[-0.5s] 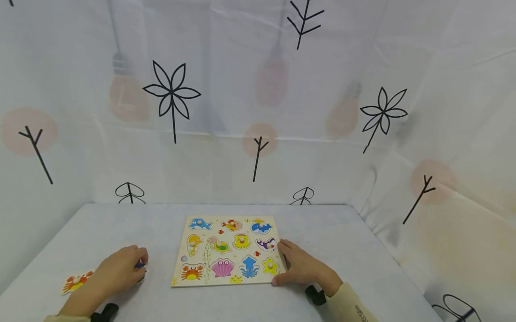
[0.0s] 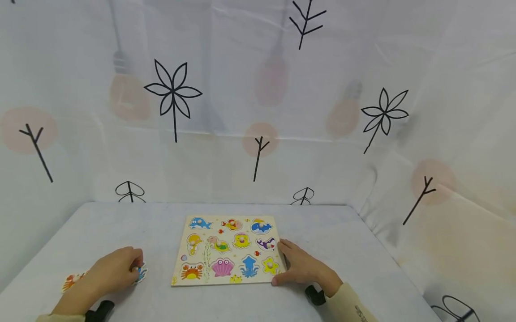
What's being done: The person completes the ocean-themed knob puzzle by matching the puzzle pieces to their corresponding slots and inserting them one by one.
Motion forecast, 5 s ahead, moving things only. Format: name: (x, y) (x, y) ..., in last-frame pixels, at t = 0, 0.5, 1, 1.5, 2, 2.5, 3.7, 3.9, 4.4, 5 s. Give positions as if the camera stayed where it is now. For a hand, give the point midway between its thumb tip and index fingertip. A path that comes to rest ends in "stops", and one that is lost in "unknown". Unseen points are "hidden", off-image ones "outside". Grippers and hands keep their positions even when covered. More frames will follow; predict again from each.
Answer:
blue squid puzzle piece: (138, 273) (138, 272) (145, 271) (166, 269) (195, 265) (222, 265) (251, 269) stops
left hand: (143, 272) (143, 272) (149, 270) (171, 268) (200, 262) (227, 260) (256, 267) stops

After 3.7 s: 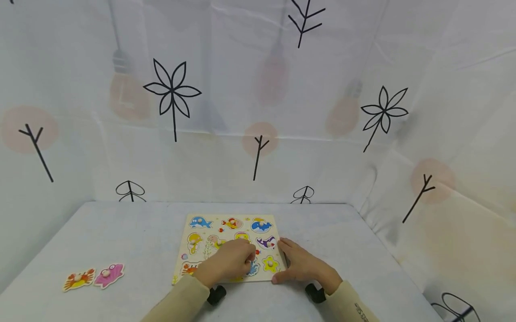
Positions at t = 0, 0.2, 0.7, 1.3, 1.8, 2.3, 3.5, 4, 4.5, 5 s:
left hand: (257, 265) (258, 264) (258, 265) (258, 264) (242, 266) (211, 267) (143, 271) (132, 270) (125, 273) (120, 274)

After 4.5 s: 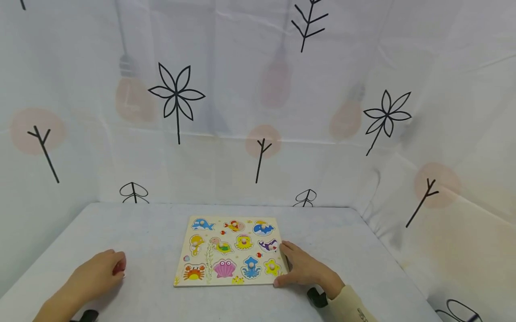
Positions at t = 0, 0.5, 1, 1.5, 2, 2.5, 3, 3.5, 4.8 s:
pink shell puzzle piece: (118, 269) (117, 273) (116, 274) (116, 274) (122, 272) (140, 270) (176, 264) (208, 265) (227, 268)
left hand: (127, 274) (123, 275) (121, 276) (118, 276) (124, 275) (143, 273) (180, 266) (213, 266) (232, 268)

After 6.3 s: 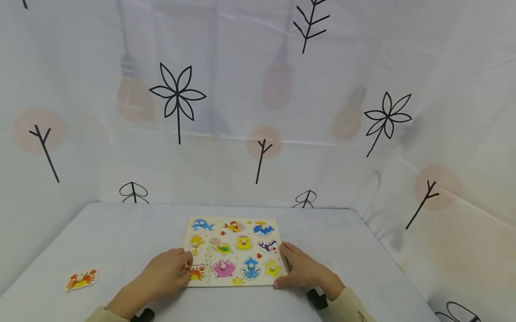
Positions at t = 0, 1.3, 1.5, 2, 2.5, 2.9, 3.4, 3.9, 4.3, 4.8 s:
orange crab puzzle piece: (81, 280) (81, 280) (81, 280) (88, 277) (86, 278) (89, 273) (123, 265) (157, 262) (172, 264) (187, 269)
left hand: (197, 274) (105, 276) (101, 278) (95, 280) (90, 280) (94, 276) (127, 268) (162, 264) (176, 266) (190, 270)

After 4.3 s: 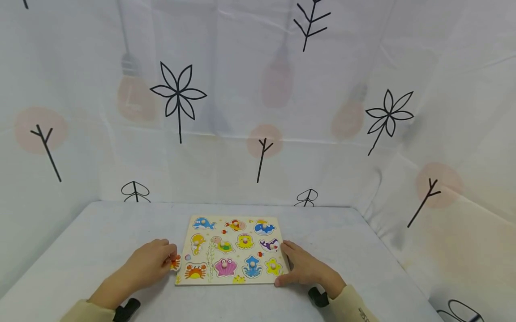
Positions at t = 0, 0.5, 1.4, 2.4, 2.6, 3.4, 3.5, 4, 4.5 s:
orange crab puzzle piece: (173, 262) (188, 267) (198, 269) stops
left hand: (178, 265) (192, 268) (204, 271) stops

